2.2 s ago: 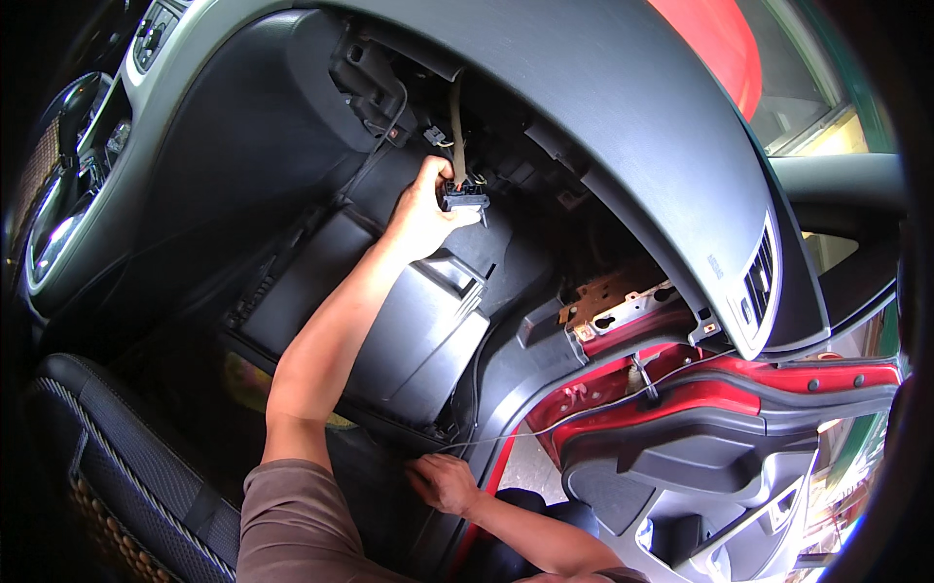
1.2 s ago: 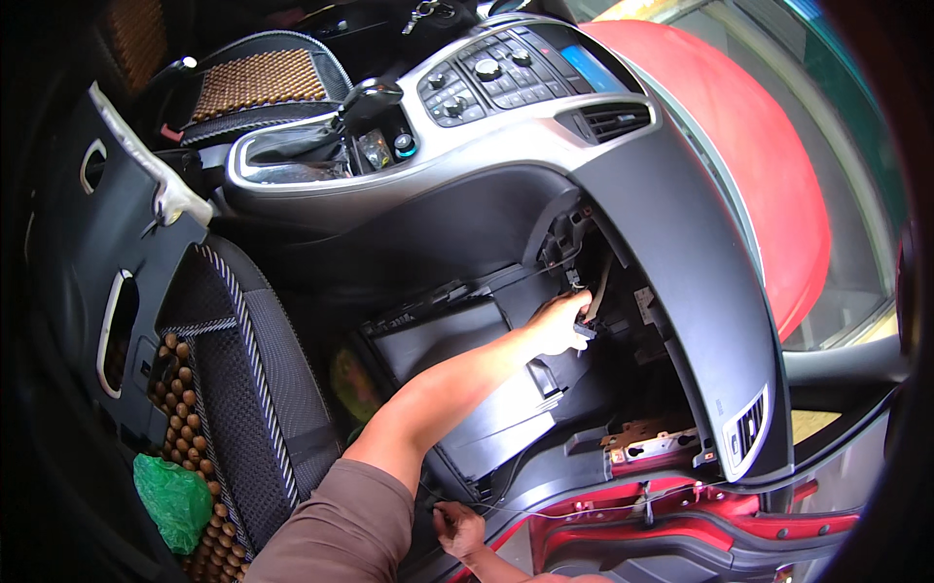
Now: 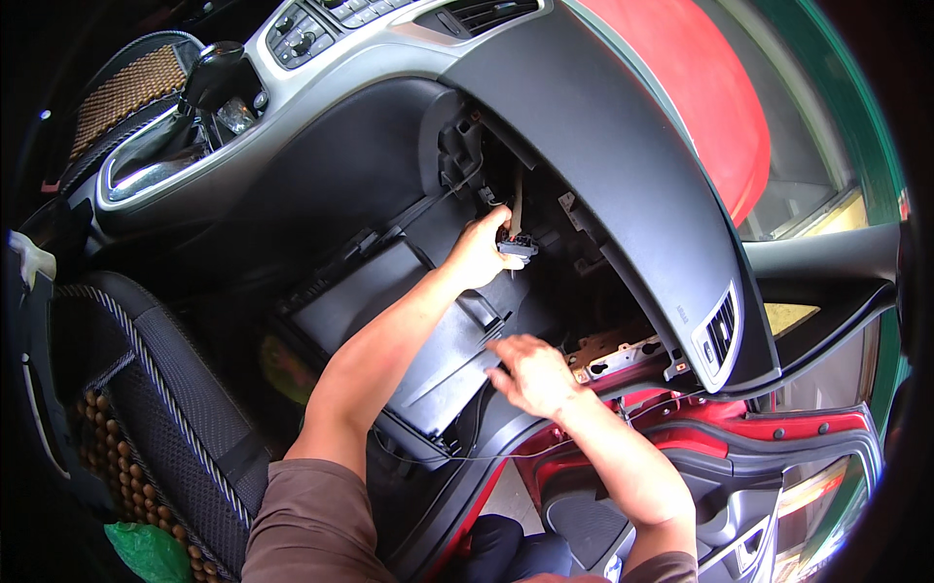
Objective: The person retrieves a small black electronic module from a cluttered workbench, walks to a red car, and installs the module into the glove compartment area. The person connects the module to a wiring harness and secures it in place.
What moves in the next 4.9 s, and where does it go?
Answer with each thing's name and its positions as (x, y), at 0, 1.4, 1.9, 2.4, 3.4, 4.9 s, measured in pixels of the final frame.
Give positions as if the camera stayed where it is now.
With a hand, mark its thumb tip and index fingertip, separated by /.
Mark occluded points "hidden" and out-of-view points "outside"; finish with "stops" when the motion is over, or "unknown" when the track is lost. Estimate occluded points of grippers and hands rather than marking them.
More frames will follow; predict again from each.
right hand: (493, 372)/(493, 345) (317, 71)/(329, 3) (308, 67)/(330, 9) (313, 74)/(334, 18) (316, 68)/(332, 12) (312, 70)/(328, 13)

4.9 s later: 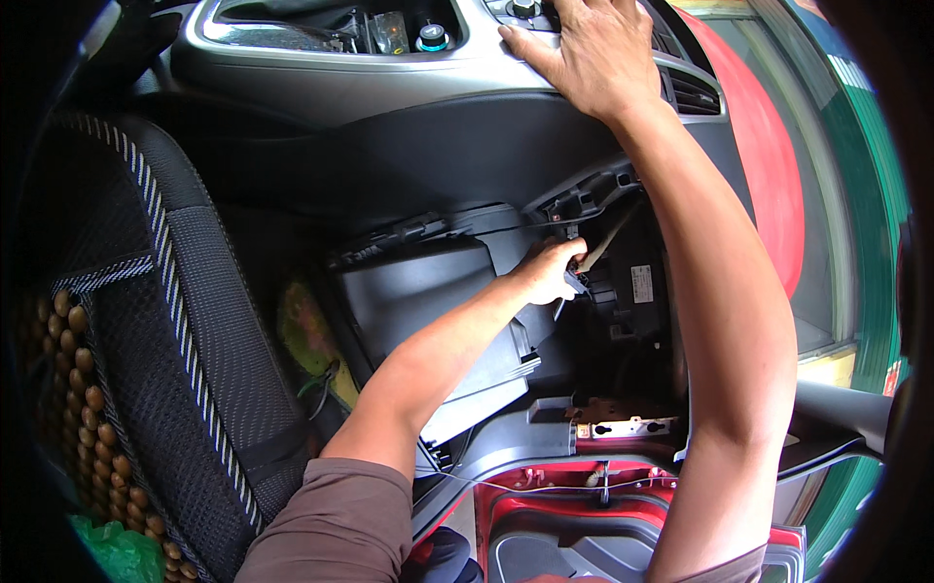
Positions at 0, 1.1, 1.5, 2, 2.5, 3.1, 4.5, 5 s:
right hand: (518, 38)/outside (516, 34)/outside (518, 36)/(503, 2) (503, 34)/(499, 9) (499, 35)/(499, 1) (491, 44)/(500, 11) (486, 52)/(502, 11) (483, 55)/(509, 5)

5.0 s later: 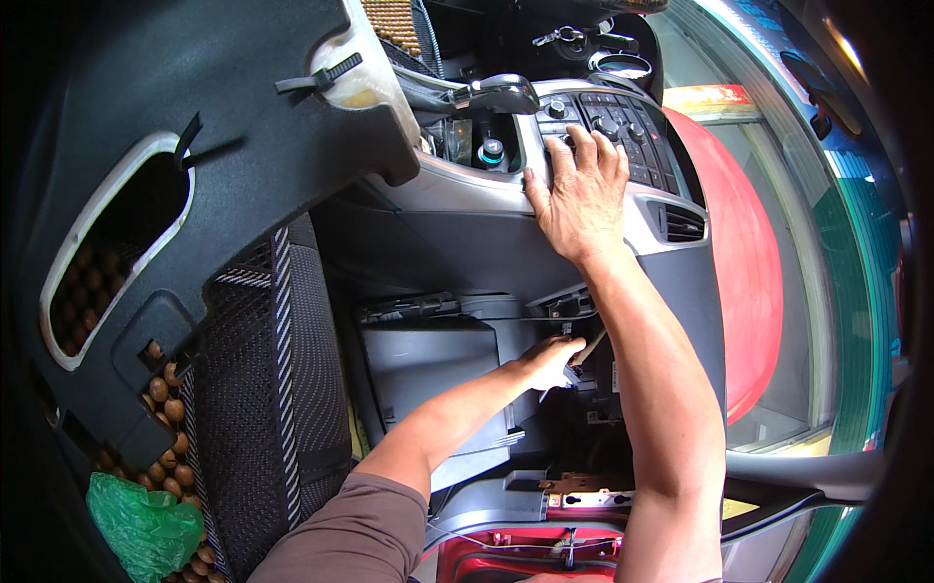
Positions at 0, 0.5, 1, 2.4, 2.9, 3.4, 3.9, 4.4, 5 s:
black electronic module with finned heat sink: (571, 375) (570, 375) (571, 375) (572, 377) (574, 378) (573, 379) (572, 377) (572, 377) (546, 355)
left hand: (564, 383)/(579, 356) (561, 381)/(575, 355) (564, 384)/(578, 355) (565, 386)/(577, 359) (566, 387)/(577, 359) (574, 386)/(578, 359) (568, 386)/(578, 360) (572, 389)/(577, 360) (537, 348)/(555, 337)
right hand: (529, 176)/(556, 136) (545, 173)/(602, 115) (545, 170)/(599, 117) (555, 172)/(597, 111) (551, 170)/(592, 112) (546, 169)/(594, 109) (548, 167)/(602, 106) (547, 167)/(594, 106) (550, 210)/(610, 140)

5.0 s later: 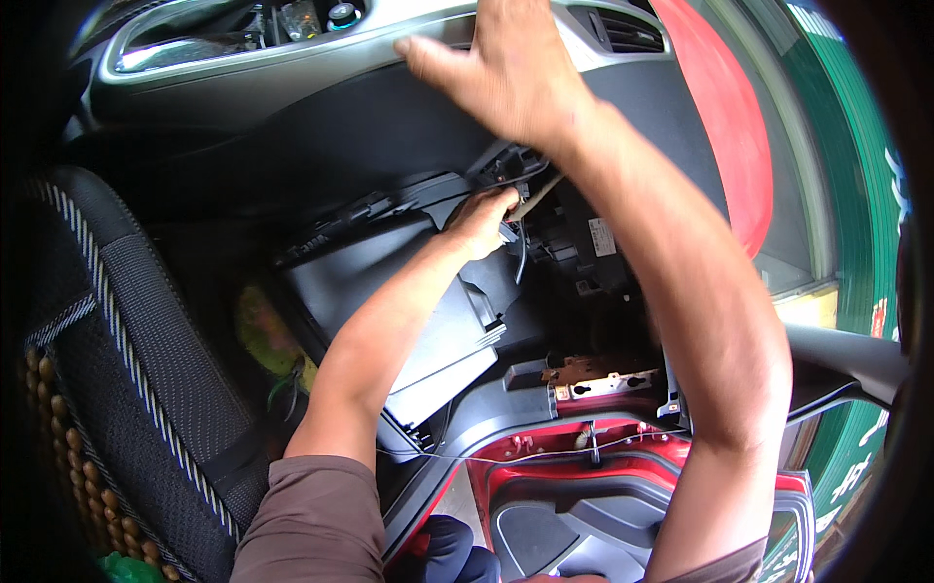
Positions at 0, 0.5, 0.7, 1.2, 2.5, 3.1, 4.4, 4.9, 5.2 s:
black electronic module with finned heat sink: (508, 230) (501, 229) (502, 230) (496, 217) (493, 205) (493, 207) (493, 212) stops
tan-wrapped wiring harness: (539, 195) (531, 190) (531, 191) (526, 180) stops
small grey wire connector plug: hidden hidden hidden (524, 209) (505, 203) (507, 203) (508, 212) (513, 204) (517, 202)
left hand: (494, 224)/(511, 207) (499, 237)/(502, 205) (500, 237)/(501, 203) (490, 223)/(494, 194) (494, 218)/(486, 183) (499, 224)/(486, 185) (486, 224)/(481, 195) (486, 220)/(487, 191) (487, 225)/(495, 203)
right hand: (418, 47)/outside (531, 256)/(538, 240) (522, 216)/(529, 196) (524, 216)/(526, 195) (505, 202)/(503, 193) (502, 199)/(499, 193) (506, 213)/(504, 203) (514, 209)/(514, 201) (516, 211)/(517, 195)

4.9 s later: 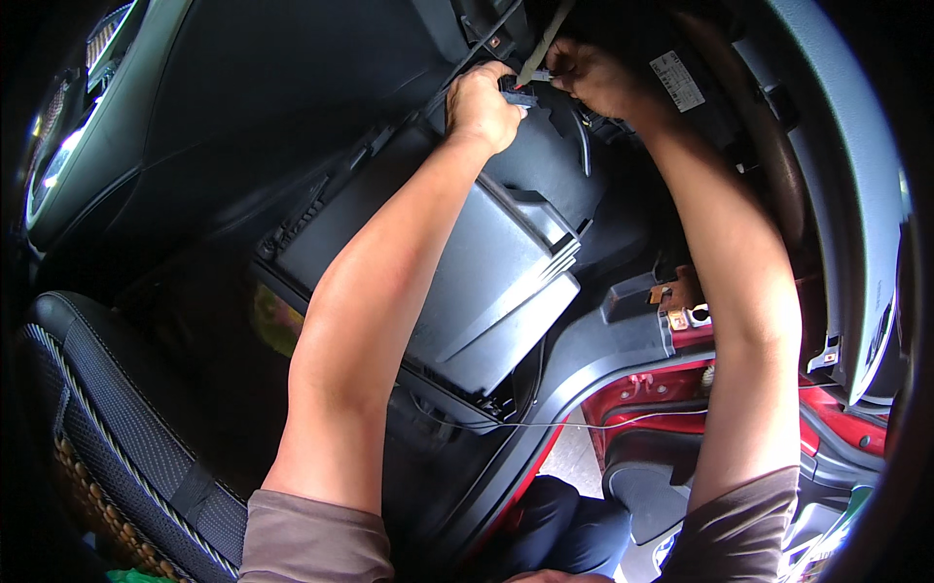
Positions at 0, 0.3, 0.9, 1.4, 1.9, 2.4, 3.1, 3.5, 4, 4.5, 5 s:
black electronic module with finned heat sink: (517, 96) (520, 99) (532, 108) (570, 126) (600, 144) (587, 154) (549, 152) (553, 153) (572, 150) (567, 158) (572, 164)
tan-wrapped wiring harness: (547, 38) (548, 39) (551, 46) (561, 51) (577, 59) (572, 58) (543, 45) (547, 44) (548, 44) (562, 48) (579, 52)
small grey wire connector plug: (541, 76) (549, 73) (542, 64) (536, 55) stops
left hand: (519, 108)/(506, 73) (521, 113)/(521, 83) (528, 127)/(537, 93) (569, 148)/(576, 92) (585, 144)/(586, 109) (588, 120)/(582, 111) (561, 84)/(558, 105) (558, 80)/(549, 108) (563, 81)/(551, 112) (575, 85)/(555, 113) (589, 102)/(575, 120)
right hand: (551, 84)/(547, 73) (557, 86)/(549, 66) (568, 98)/(566, 64) (586, 148)/(585, 97) (584, 170)/(599, 118) (567, 171)/(580, 142) (527, 161)/(537, 160) (533, 168)/(549, 162) (546, 163)/(550, 152) (546, 166)/(550, 155) (547, 179)/(560, 152)

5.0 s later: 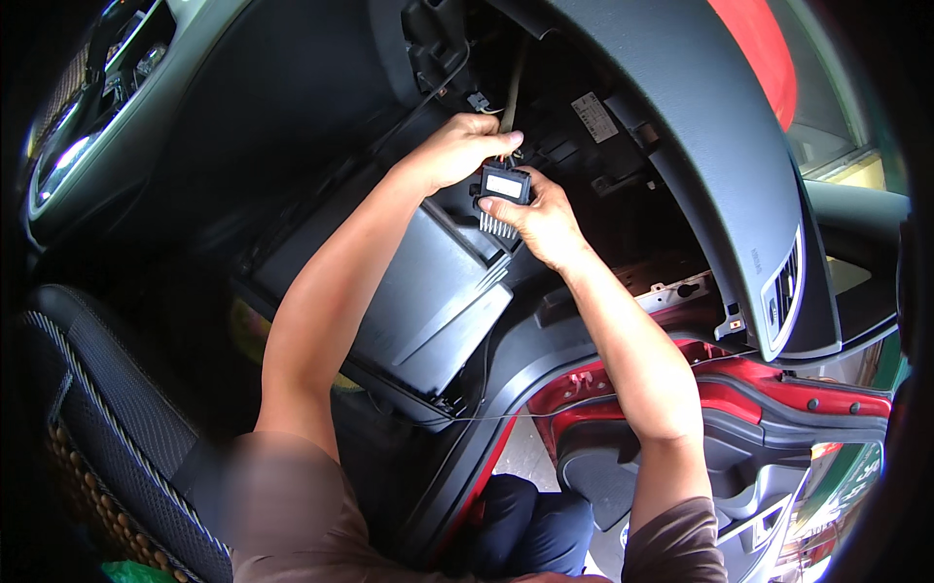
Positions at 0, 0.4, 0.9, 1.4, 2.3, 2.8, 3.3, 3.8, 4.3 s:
black electronic module with finned heat sink: (504, 192) (513, 184) (515, 183) (491, 152) (490, 138) (486, 140) (491, 147) (478, 170) (471, 169)
tan-wrapped wiring harness: (512, 99) (516, 106) (518, 106) (498, 85) (509, 90) (508, 87) (507, 89) (495, 96) (498, 99)
left hand: (518, 140)/(507, 155) (517, 147)/(521, 151) (512, 149)/(526, 147) (481, 138)/(504, 119) (493, 143)/(501, 121) (484, 155)/(494, 119) (482, 155)/(495, 126) (465, 144)/(497, 128) (465, 131)/(500, 130)
right hand: (483, 205)/(494, 182) (494, 202)/(525, 168) (489, 199)/(524, 163) (467, 175)/(495, 124) (475, 157)/(511, 128) (478, 161)/(510, 133) (486, 167)/(510, 135) (489, 161)/(493, 167) (479, 164)/(482, 174)

